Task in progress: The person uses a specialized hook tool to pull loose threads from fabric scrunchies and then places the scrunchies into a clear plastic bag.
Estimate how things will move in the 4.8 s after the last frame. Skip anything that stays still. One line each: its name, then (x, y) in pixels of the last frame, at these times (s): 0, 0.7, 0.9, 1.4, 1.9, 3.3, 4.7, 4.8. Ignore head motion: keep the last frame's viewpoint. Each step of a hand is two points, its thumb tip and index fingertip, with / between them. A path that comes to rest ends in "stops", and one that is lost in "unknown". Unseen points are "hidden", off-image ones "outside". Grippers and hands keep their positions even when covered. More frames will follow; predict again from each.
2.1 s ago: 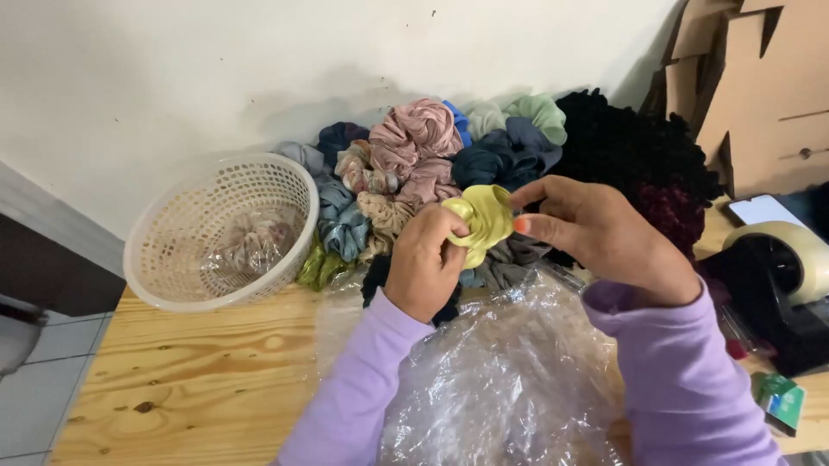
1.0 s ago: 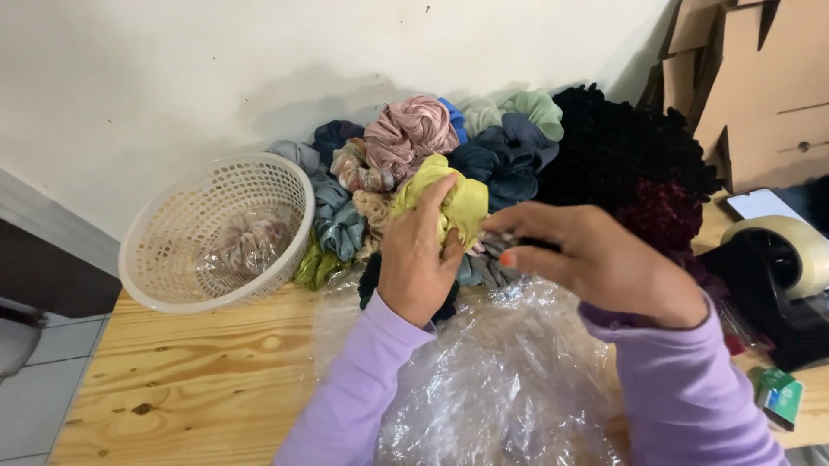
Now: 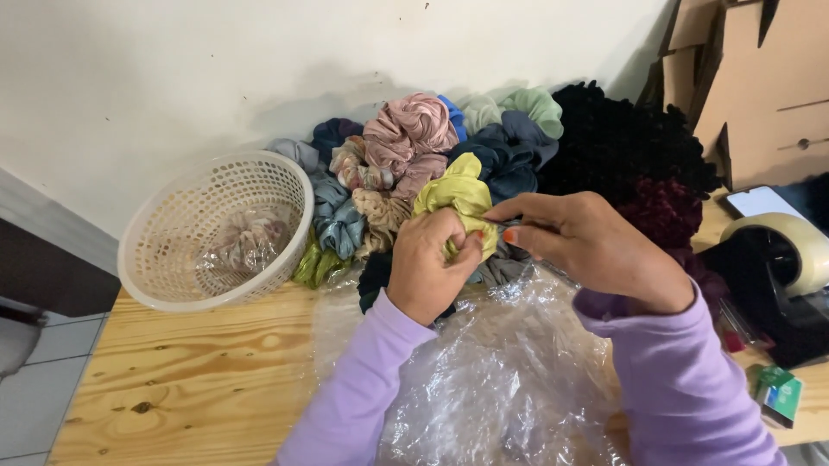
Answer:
yellow-green satin scrunchie: (459, 205) (465, 205) (467, 205) (469, 208) stops
small metal thread hook tool: (513, 223) (514, 218) (513, 222) (516, 214) (520, 210) (515, 225) (519, 237) (521, 240)
left hand: (475, 235)/(453, 250) (469, 246)/(469, 236) (469, 251)/(473, 241) (473, 236)/(457, 225) (464, 246)/(467, 240) (473, 245)/(473, 236) (480, 238)/(478, 201) (477, 238)/(472, 227)
right hand: (510, 233)/(485, 222) (517, 231)/(487, 205) (514, 232)/(488, 222) (522, 222)/(492, 205) (524, 216)/(487, 199) (518, 233)/(489, 227) (511, 256)/(474, 226) (518, 256)/(481, 232)

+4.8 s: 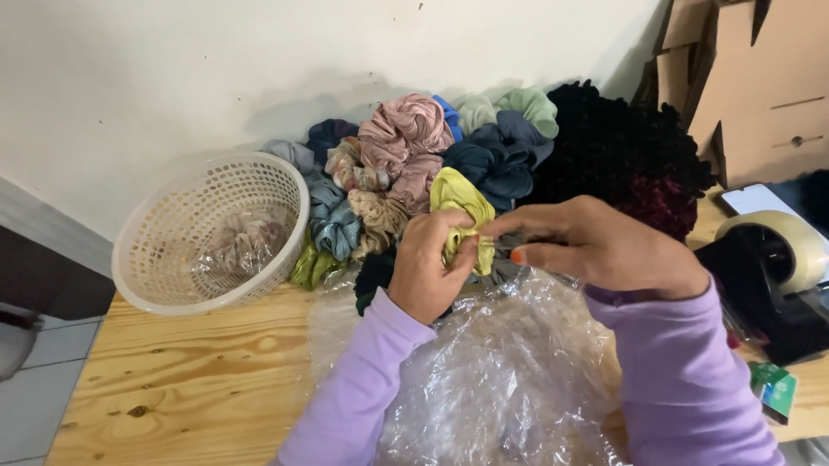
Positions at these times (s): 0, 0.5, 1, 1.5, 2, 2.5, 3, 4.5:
small metal thread hook tool: (516, 239) (513, 212) (508, 218) (517, 225) (510, 212) (515, 210) (513, 224) (518, 231)
left hand: (473, 238)/(468, 228) (468, 246)/(471, 241) (481, 240)/(467, 246) (464, 240)/(470, 238) (482, 254)/(470, 252) (476, 241)/(457, 257) (473, 244)/(462, 190) (469, 243)/(470, 233)
right hand: (513, 256)/(476, 233) (514, 223)/(485, 204) (510, 228)/(477, 212) (522, 236)/(488, 220) (517, 223)/(485, 198) (525, 214)/(491, 201) (517, 234)/(488, 218) (519, 242)/(483, 210)

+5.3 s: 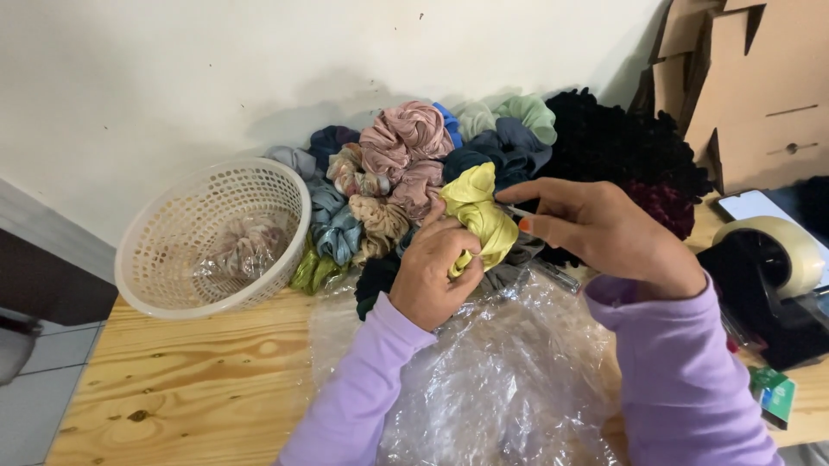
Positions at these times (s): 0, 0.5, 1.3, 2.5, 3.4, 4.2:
yellow-green satin scrunchie: (479, 217) (499, 236) (497, 229) (473, 231) (463, 204) (505, 222)
small metal thread hook tool: (519, 212) (533, 192) (555, 177) (518, 228) (491, 225) (537, 182)
left hand: (471, 251)/(471, 256) (498, 272)/(486, 264) (480, 257)/(479, 195) (466, 234)/(453, 211) (463, 232)/(445, 218) (483, 242)/(470, 210)
right hand: (527, 223)/(496, 197) (524, 202)/(514, 192) (538, 191)/(537, 167) (500, 240)/(488, 223) (487, 236)/(467, 223) (515, 197)/(511, 196)

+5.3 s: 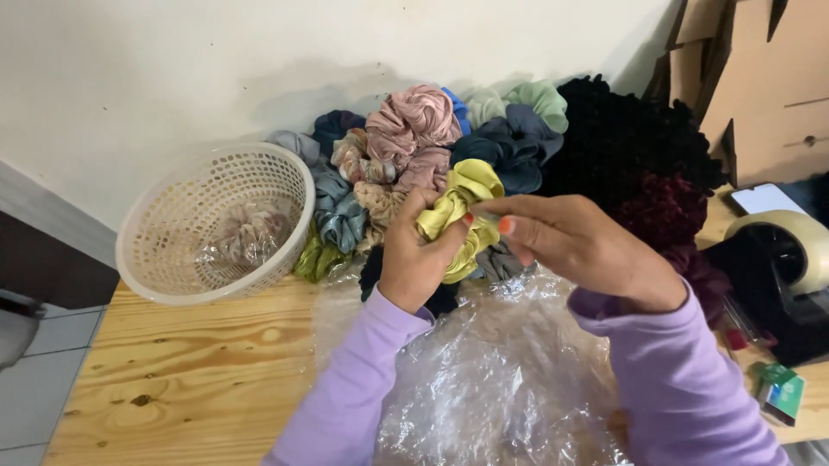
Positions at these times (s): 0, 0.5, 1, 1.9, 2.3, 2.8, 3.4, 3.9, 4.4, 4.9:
yellow-green satin scrunchie: (466, 214) (468, 214) (470, 214) (467, 209) (456, 205) (452, 211) (451, 214) (461, 211) (452, 207) (443, 204)
small metal thread hook tool: (494, 216) (499, 211) (511, 201) (491, 217) (507, 210) (493, 237) (483, 235) (497, 218) (492, 231) (499, 223)
left hand: (468, 221)/(449, 221) (467, 227)/(453, 208) (462, 230)/(464, 204) (463, 221)/(454, 173) (477, 235)/(449, 175) (449, 208)/(438, 192) (447, 203)/(439, 174) (442, 225)/(458, 180) (449, 205)/(442, 176) (430, 203)/(427, 174)
right hand: (508, 229)/(473, 207) (510, 220)/(483, 201) (527, 205)/(490, 191) (501, 226)/(475, 212) (521, 211)/(491, 205) (498, 249)/(463, 234) (493, 239)/(463, 232) (507, 228)/(472, 208) (508, 238)/(468, 229) (506, 228)/(480, 220)

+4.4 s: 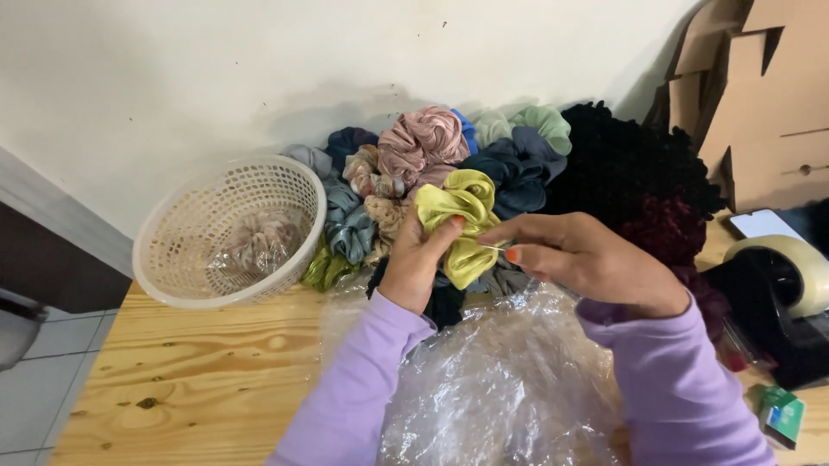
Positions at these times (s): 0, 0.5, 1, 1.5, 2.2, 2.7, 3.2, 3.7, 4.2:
yellow-green satin scrunchie: (461, 223) (453, 220) (453, 224) (449, 224) (456, 227) (488, 217) (501, 205) (460, 212) (470, 226)
small metal thread hook tool: (500, 246) (507, 239) (495, 233) (495, 228) (519, 223) (539, 203) (548, 188) (515, 223) (486, 245)
left hand: (458, 220)/(452, 193) (440, 217)/(437, 190) (431, 224)/(441, 190) (447, 217)/(435, 205) (440, 214)/(453, 201) (486, 230)/(443, 197) (480, 240)/(474, 230) (407, 200)/(414, 195) (432, 204)/(437, 202)
right hand: (516, 253)/(477, 243) (513, 244)/(488, 235) (512, 234)/(478, 227) (513, 234)/(477, 218) (501, 252)/(494, 206) (515, 210)/(519, 204) (530, 196)/(532, 191) (502, 240)/(500, 224) (497, 246)/(467, 222)

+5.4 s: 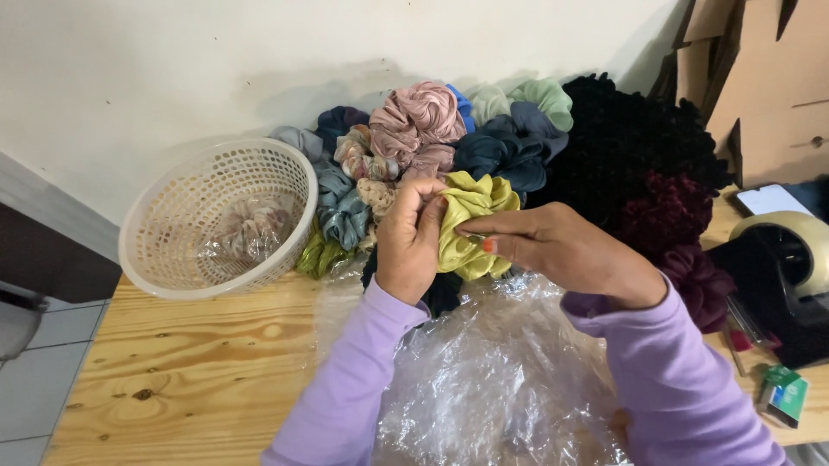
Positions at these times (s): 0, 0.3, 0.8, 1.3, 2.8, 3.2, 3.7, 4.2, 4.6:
yellow-green satin scrunchie: (475, 220) (470, 217) (478, 216) (479, 221) (494, 213) (496, 210) (468, 209) stops
small metal thread hook tool: (481, 237) (494, 242) (495, 232) (499, 222) (545, 188) (542, 182) (518, 198) (496, 222) (511, 216)
left hand: (438, 189)/(447, 187) (429, 191)/(440, 182) (459, 204)/(450, 205) (455, 228)/(455, 195) (478, 220)/(457, 187) (444, 207)/(463, 229) (445, 221)/(453, 188) (472, 235)/(466, 187) (432, 222)/(446, 179)
right hand: (487, 243)/(451, 227) (502, 243)/(465, 224) (498, 250)/(464, 219) (508, 227)/(478, 221) (515, 187)/(523, 189) (516, 183)/(526, 190) (526, 216)/(497, 195) (509, 229)/(478, 217) (527, 223)/(492, 211)

